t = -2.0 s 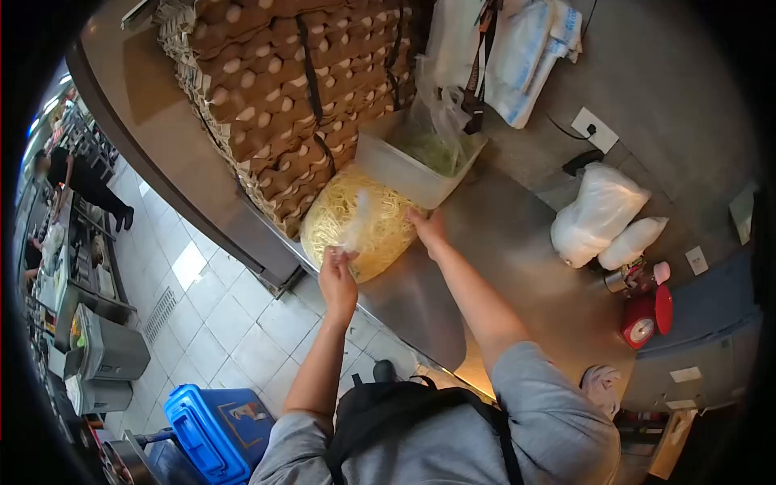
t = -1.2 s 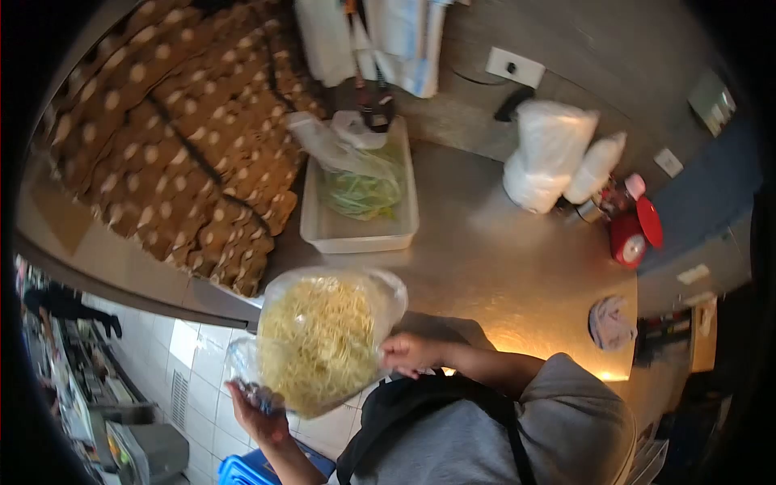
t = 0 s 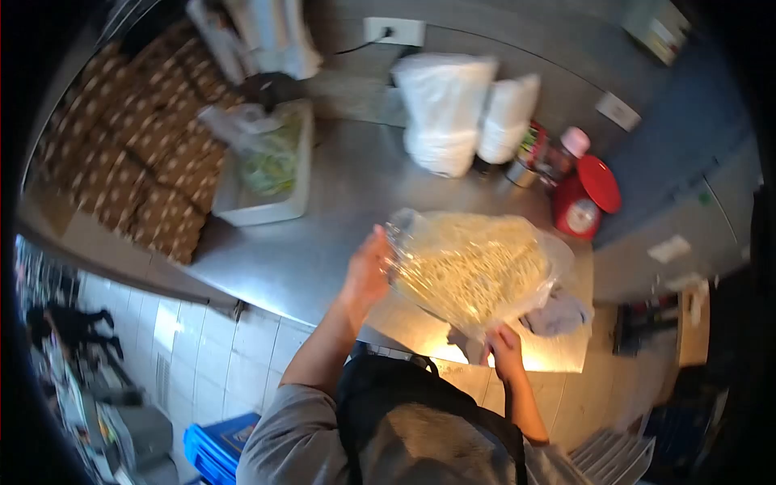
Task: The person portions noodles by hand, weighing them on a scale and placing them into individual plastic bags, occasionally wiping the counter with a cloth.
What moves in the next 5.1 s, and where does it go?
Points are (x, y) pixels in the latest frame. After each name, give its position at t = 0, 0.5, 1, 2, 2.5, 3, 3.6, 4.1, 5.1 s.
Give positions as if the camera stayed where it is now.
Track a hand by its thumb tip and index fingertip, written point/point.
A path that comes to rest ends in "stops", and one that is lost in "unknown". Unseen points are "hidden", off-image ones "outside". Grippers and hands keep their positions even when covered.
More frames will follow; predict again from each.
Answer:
large clear bag of yellow noodles: (473, 267) (464, 275) (464, 282) (438, 283) (436, 289) (452, 287) (452, 284) (455, 281) (389, 260)
white plastic tub with bagged greens: (267, 165) (265, 169) (240, 204) (251, 175) stops
red kitchen scale: (586, 199) (586, 199) (586, 199) (592, 198) (585, 197) (568, 213) (536, 213) stops
left hand: (379, 225)/(393, 232) (285, 215)/(268, 212) (237, 260)/(221, 266) (342, 296)/(338, 282) (366, 307)/(342, 291) (376, 304)/(360, 290) (345, 286)/(350, 272) (373, 282)/(377, 254) (335, 309)/(318, 279)
right hand: (488, 330)/(489, 341) (484, 314)/(478, 332) (483, 311)/(476, 326) (587, 203)/(596, 195) (571, 213)/(592, 207) (563, 203)/(561, 192) (556, 245)/(571, 235) (519, 305)/(525, 291) (430, 214)/(437, 197)

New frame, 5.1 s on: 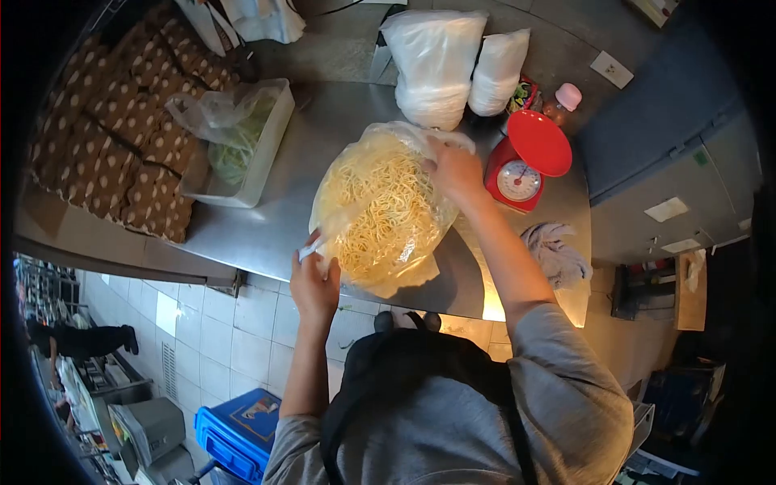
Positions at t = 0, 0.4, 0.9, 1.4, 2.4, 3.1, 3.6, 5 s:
portion of yellow noodles: hidden hidden (364, 137) (380, 164) (373, 175) (365, 161) (376, 123) hidden
left hand: (332, 265)/(314, 235) (322, 274)/(271, 225) (325, 261)/(265, 221) (324, 232)/(280, 190) (357, 243)/(330, 227) (346, 224)/(318, 195) (403, 171)/(377, 138) unknown
right hand: (424, 164)/(431, 147) (401, 208)/(389, 188) (387, 137)/(385, 104) (387, 177)/(384, 136) (394, 187)/(382, 163) (391, 152)/(386, 106) (363, 111)/(360, 80) unknown

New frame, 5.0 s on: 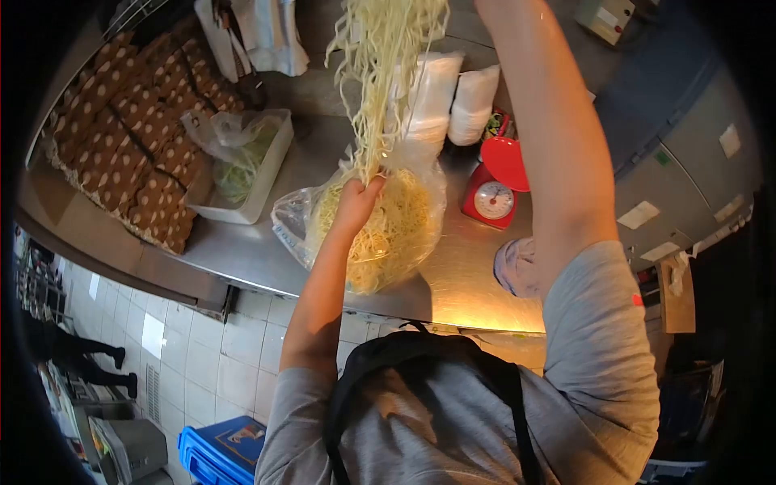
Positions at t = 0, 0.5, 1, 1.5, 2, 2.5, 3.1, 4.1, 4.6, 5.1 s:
portion of yellow noodles: hidden hidden (539, 109) (504, 161) stops
small bunch of yellow noodles: hidden hidden hidden hidden hidden hidden (391, 157) (390, 81) (459, 113) (498, 137)

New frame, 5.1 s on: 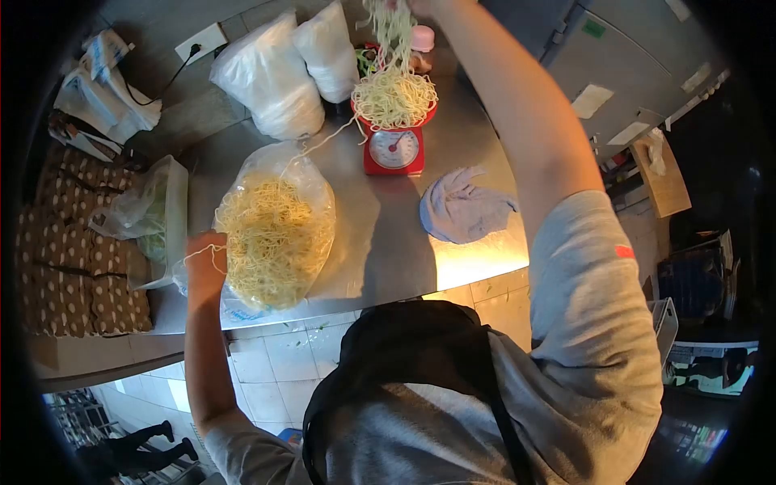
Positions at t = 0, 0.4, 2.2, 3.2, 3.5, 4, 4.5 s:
small bunch of yellow noodles: (346, 84) (392, 83) hidden hidden hidden hidden hidden

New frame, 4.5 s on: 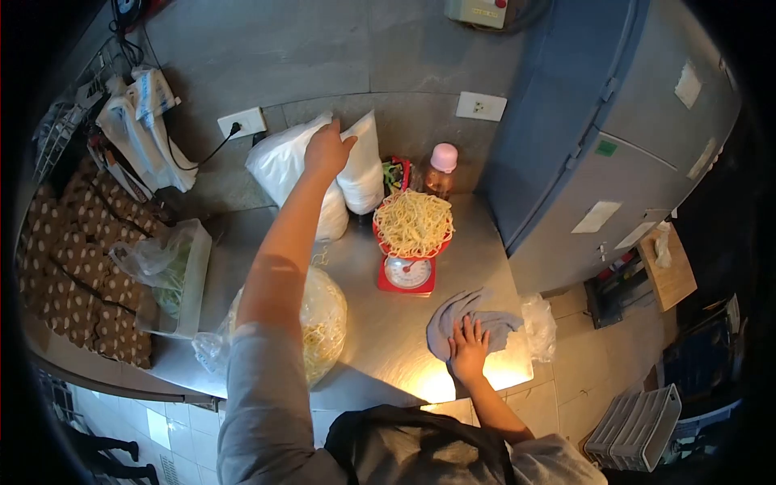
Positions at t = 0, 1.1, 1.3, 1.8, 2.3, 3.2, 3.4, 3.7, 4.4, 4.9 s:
portion of yellow noodles: (413, 223) (413, 223) (413, 223) (413, 223) (413, 223) (397, 230) (393, 231) (407, 226) (410, 305) (408, 321)
small clear plastic bag: hidden (413, 351) (396, 357) (403, 378) (415, 374) (403, 320) (410, 300) (424, 285) (404, 325) (411, 343)
left hand: (349, 140)/(338, 132) (424, 407)/(432, 395) (405, 402)/(412, 383) (391, 354)/(391, 346) (399, 357)/(398, 352) (387, 339)/(387, 301) (394, 321)/(390, 283) (413, 304)/(407, 276) (413, 321)/(410, 285) (393, 331)/(407, 292)
right hand: (450, 341)/(457, 324) (427, 346)/(426, 321) (406, 362)/(407, 345) (432, 363)/(433, 352) (431, 378)/(436, 374) (395, 248)/(392, 204) (401, 245)/(393, 210) (407, 232)/(409, 208) (423, 313)/(421, 304) (397, 325)/(390, 303)

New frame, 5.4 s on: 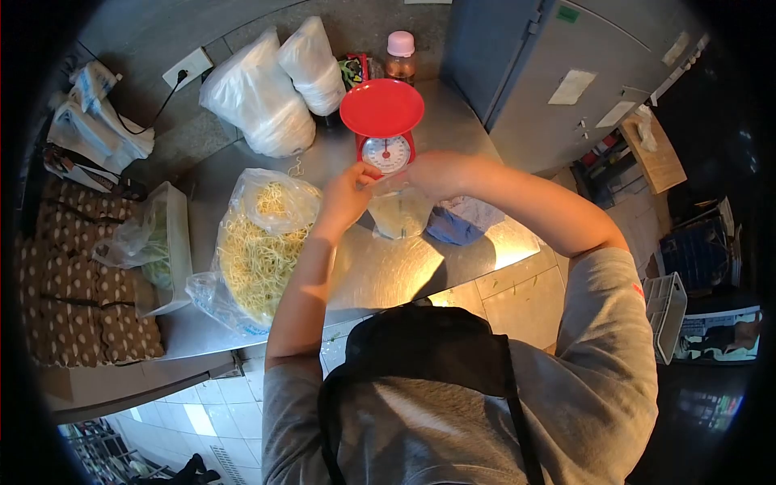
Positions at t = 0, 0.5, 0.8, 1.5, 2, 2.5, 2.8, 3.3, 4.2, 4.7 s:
large clear bag of yellow noodles: (267, 251) (267, 251) (267, 251) (267, 251) (267, 251) (267, 251) (262, 252) (238, 262) (209, 289) (209, 289)
portion of yellow noodles: (399, 217) (385, 214) (373, 219) (225, 190) (186, 233) (179, 257) stops
small clear plastic bag: (399, 207) (385, 202) (374, 207) (220, 166) (179, 233) (172, 259) stops
handful of yellow noodles: hidden hidden hidden hidden hidden hidden hidden hidden (212, 210) (257, 256)
left hand: (368, 191)/(374, 173) (351, 185)/(350, 176) (322, 186)/(331, 180) (191, 122)/(184, 129) (167, 234)/(165, 236) (202, 256)/(191, 239) (260, 282)/(223, 257) (260, 280)/(219, 245) (248, 225)/(214, 208) (253, 273)/(218, 235)
right hand: (420, 199)/(409, 186) (432, 186)/(419, 180) (419, 181)/(407, 175) (396, 129)/(388, 105) (346, 191)/(338, 178) (285, 273)/(255, 254) (283, 208)/(263, 191) (284, 233)/(260, 230) (213, 205)/(190, 195) (270, 246)/(248, 237)

